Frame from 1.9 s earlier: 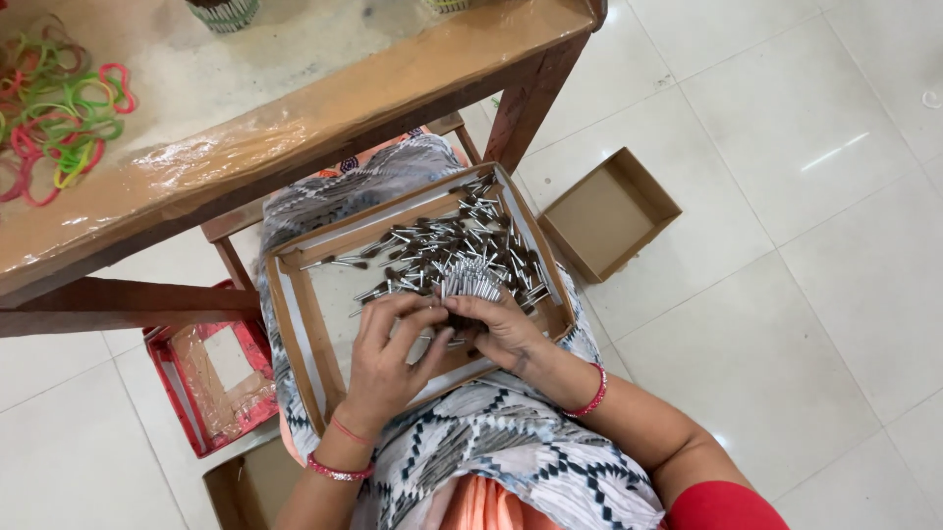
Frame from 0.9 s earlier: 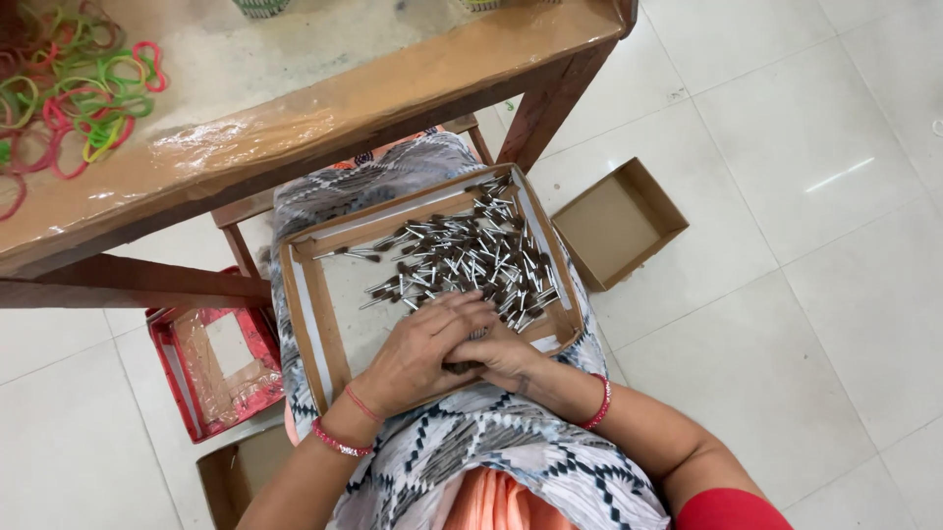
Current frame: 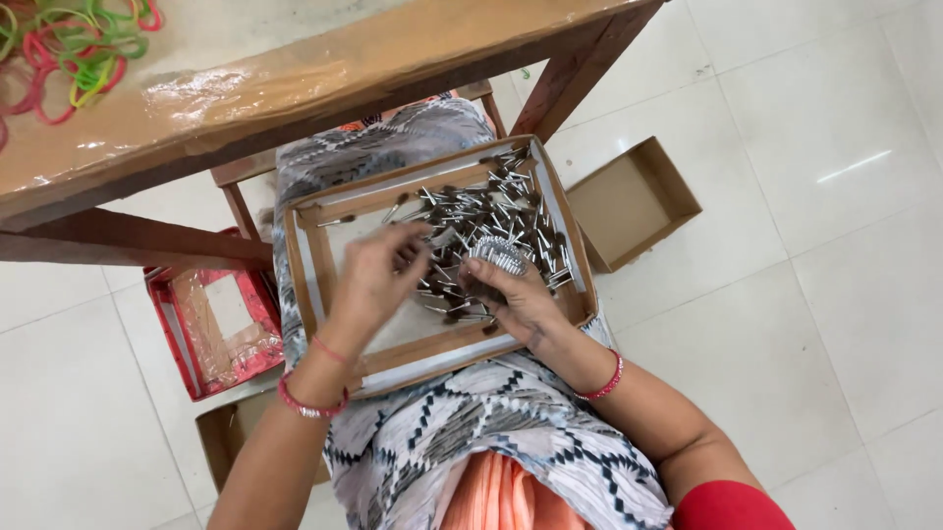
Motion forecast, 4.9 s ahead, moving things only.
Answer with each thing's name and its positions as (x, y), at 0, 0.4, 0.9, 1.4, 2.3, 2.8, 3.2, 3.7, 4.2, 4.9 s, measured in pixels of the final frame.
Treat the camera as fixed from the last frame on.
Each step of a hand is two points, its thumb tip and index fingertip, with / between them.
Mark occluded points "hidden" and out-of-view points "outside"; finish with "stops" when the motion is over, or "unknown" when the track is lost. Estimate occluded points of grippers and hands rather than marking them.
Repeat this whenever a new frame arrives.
bundle of brown brush heads with silver ferrules: (492, 268) (490, 271) (474, 278) (472, 273) (479, 279) (483, 306) (468, 301) (482, 283) (492, 283) (509, 259)
left hand: (420, 246)/(419, 222) (399, 251)/(405, 234) (418, 284)/(412, 267) (443, 291)/(436, 273) (485, 332)/(467, 231) (485, 347)/(507, 269) (475, 331)/(479, 269) (380, 245)/(372, 225) (383, 234)/(378, 212) (420, 252)/(420, 234)
right hand: (478, 266)/(477, 257) (474, 270)/(472, 255) (465, 276)/(457, 271) (456, 275)/(459, 253) (460, 303)/(454, 265) (458, 322)/(463, 272) (460, 318)/(449, 286) (465, 297)/(461, 281) (480, 280)/(472, 272) (493, 265)/(492, 246)

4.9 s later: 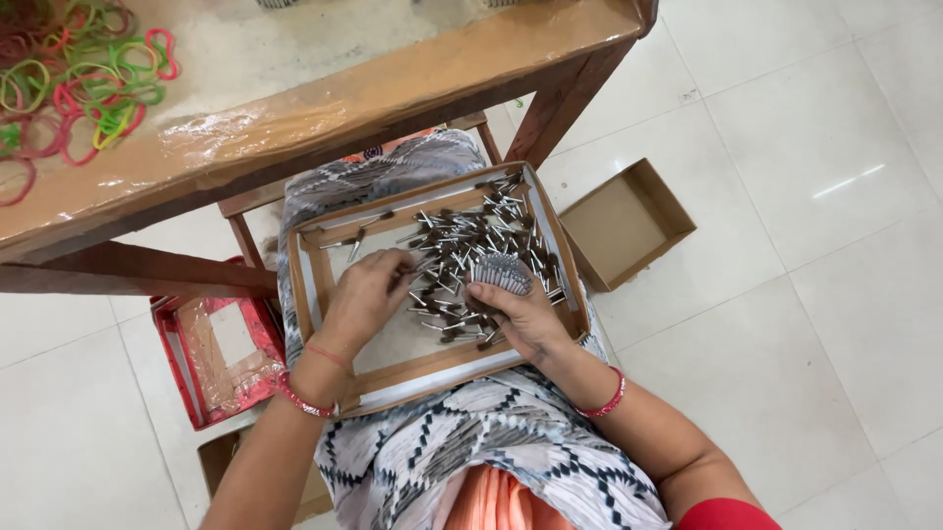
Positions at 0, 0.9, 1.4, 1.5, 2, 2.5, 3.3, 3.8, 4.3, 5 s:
bundle of brown brush heads with silver ferrules: (497, 283) (472, 308) (448, 341) (454, 342) (463, 355) (463, 288) (448, 251) (381, 142) (410, 205) (410, 251)
thin yellowish rubber band: hidden hidden hidden hidden hidden hidden hidden (179, 77) (344, 248) (429, 243)
left hand: (411, 279)/(410, 263) (473, 348)/(474, 273) (453, 369)/(450, 315) (458, 372)/(460, 308) (455, 374)/(463, 324) (71, 176)/(49, 160) (36, 8)/outside (158, 71)/(145, 50) (250, 252)/(267, 243) (453, 283)/(402, 196)
right hand: (481, 288)/(480, 271) (455, 324)/(448, 295) (440, 335)/(425, 301) (442, 342)/(426, 301) (455, 345)/(438, 317) (443, 317)/(441, 291) (425, 282)/(429, 258) (337, 181)/(339, 148) (394, 244)/(376, 197) (413, 264)/(409, 208)

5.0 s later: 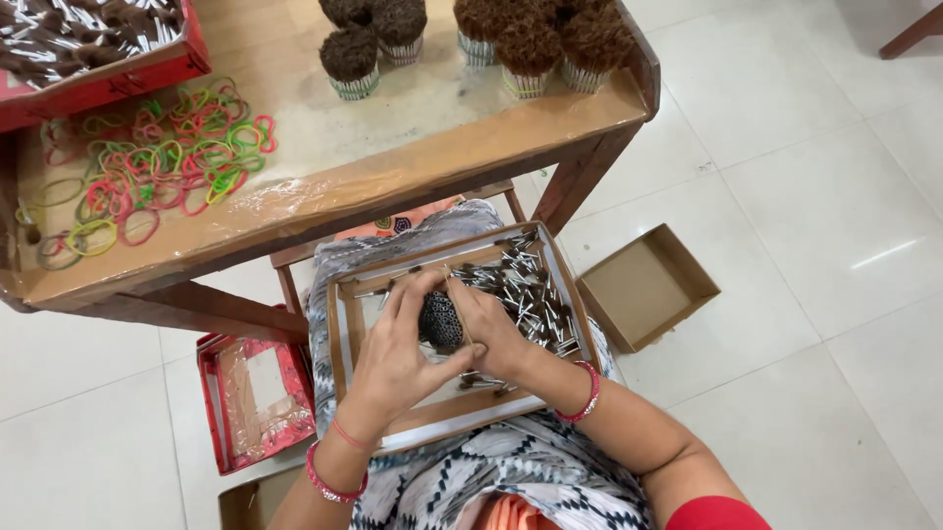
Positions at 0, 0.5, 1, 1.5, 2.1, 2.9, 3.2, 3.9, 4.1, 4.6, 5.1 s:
bundle of brown brush heads with silver ferrules: (441, 319) (466, 284) (457, 293) (453, 322) (445, 328) (448, 334) (409, 330) (335, 142) (338, 128) (337, 116) (326, 103)
thin yellowish rubber band: (458, 312) (467, 314) (459, 319) (459, 333) hidden hidden hidden hidden hidden hidden hidden
left hand: (479, 350)/(437, 272) (435, 337)/(416, 287) (417, 338)/(409, 276) (459, 351)/(456, 291) (452, 356)/(452, 303) (455, 368)/(453, 313) (424, 325)/(412, 296) (357, 167)/(330, 121) (348, 157)/(313, 98) (363, 138)/(344, 71) (362, 120)/(339, 53)
right hand: (441, 330)/(441, 280) (435, 307)/(468, 259) (435, 329)/(435, 288) (428, 355)/(415, 312) (426, 352)/(414, 303) (433, 357)/(414, 318) (449, 326)/(427, 342) (360, 169)/(353, 102) (360, 151)/(342, 93) (379, 98)/(354, 60) (394, 104)/(380, 76)

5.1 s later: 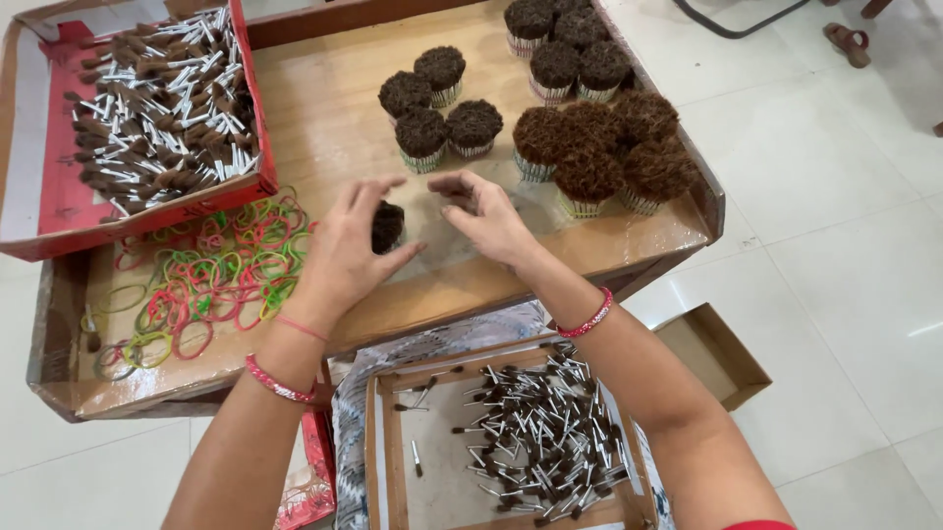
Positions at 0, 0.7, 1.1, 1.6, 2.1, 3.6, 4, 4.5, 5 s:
bundle of brown brush heads with silver ferrules: (385, 228) (398, 249) (383, 228) (390, 236) (369, 225) (402, 233) (393, 230) (385, 226) (395, 237)
left hand: (419, 243)/(400, 180) (407, 267)/(421, 229) (401, 243)/(398, 205) (409, 213)/(410, 196) (398, 236)/(391, 191) (405, 211)/(405, 215) (415, 238)/(407, 209) (407, 206)/(408, 187) (412, 220)/(414, 211)
right hand: (446, 210)/(432, 181) (442, 215)/(430, 194) (442, 217)/(431, 197) (446, 216)/(437, 196) (425, 323)/(396, 310) (413, 248)/(415, 238) (449, 228)/(454, 201) (448, 233)/(431, 209) (446, 226)/(432, 200)

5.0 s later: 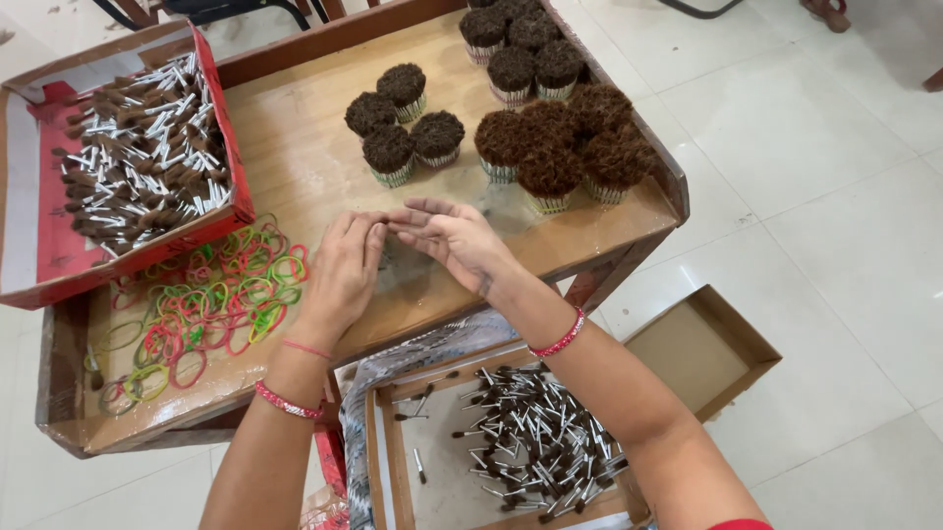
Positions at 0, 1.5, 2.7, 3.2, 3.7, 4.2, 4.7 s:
bundle of brown brush heads with silver ferrules: (379, 247) (359, 235) (272, 281) (305, 237) (335, 195) hidden hidden
shallow cardboard tray of loose brush heads: (505, 453) (505, 453) (505, 453) (505, 453) (473, 433) (463, 471) (454, 490)
left hand: (381, 229)/(384, 219) (379, 238)/(366, 204) (311, 292)/(278, 232) unknown
right hand: (420, 230)/(404, 207) (446, 219)/(432, 205) (361, 295)/(356, 265) unknown

